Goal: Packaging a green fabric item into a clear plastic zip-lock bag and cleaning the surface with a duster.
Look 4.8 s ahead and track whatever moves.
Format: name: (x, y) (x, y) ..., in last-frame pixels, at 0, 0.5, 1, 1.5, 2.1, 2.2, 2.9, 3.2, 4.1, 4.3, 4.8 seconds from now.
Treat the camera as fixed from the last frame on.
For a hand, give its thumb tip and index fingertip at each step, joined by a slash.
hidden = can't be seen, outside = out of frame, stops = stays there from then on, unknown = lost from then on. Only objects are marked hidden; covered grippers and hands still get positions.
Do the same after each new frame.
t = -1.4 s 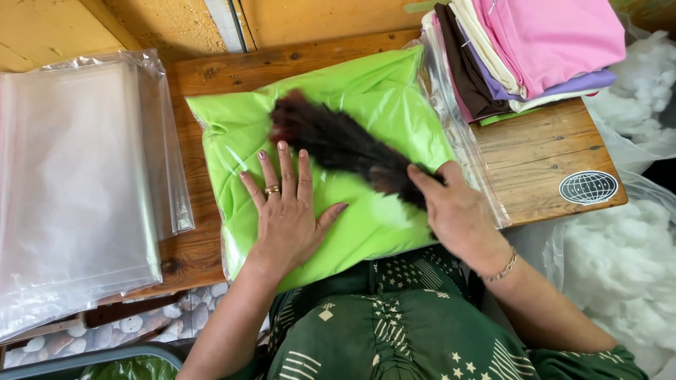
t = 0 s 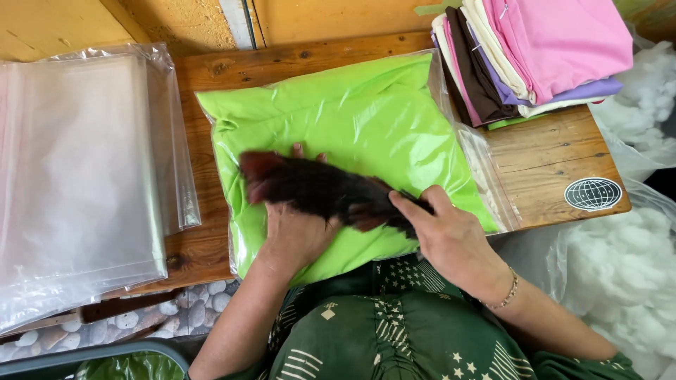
green fabric item in clear zip-lock bag: (343, 158) (342, 167) (346, 168) (350, 167) (351, 171) (350, 171) (345, 169) (338, 168) (329, 188) (333, 188) (321, 194)
dark feather duster: (333, 193) (375, 151) (432, 119) (463, 101) (451, 97) (452, 99) (447, 130) (419, 153) (397, 119) (388, 113) (374, 124)
left hand: (361, 209)/(324, 176) (361, 205)/(322, 170) (359, 205)/(323, 156) stops
right hand: (419, 208)/(397, 193) (455, 210)/(441, 188) (482, 193)/(475, 168) (511, 172)/(505, 146) (493, 149)/(489, 132) (492, 162)/(490, 138) (502, 210)/(493, 183) (488, 219)/(478, 190) (472, 187)/(457, 162) (466, 163)/(452, 144) (463, 173)/(445, 150)

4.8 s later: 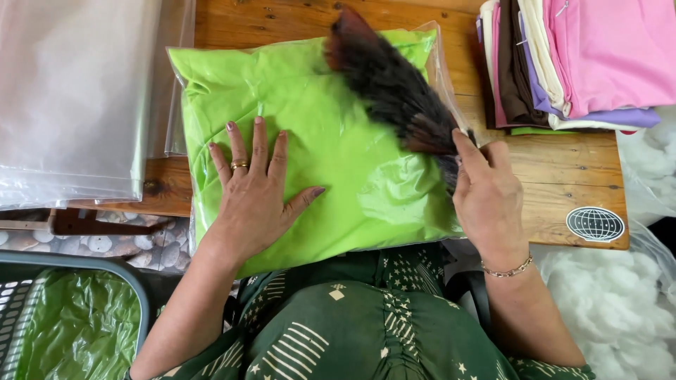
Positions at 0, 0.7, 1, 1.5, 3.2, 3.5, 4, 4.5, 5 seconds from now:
green fabric item in clear zip-lock bag: (319, 148) (323, 146) (331, 146) (344, 168) (382, 154) (280, 150) outside outside outside
dark feather duster: (393, 90) (368, 112) (469, 96) (475, 85) hidden hidden hidden hidden hidden
left hand: (320, 189)/(282, 130) (272, 178)/(204, 128) (277, 173)/(197, 133) (276, 181)/(240, 154) (260, 194)/(230, 135) (49, 292)/outside unknown
right hand: (471, 164)/(460, 134) (448, 192)/(443, 164) (502, 166)/(501, 143) (509, 146)/(516, 123) (497, 168)/(488, 168) (442, 151)/(448, 141) outside outside (75, 335)/(41, 321)

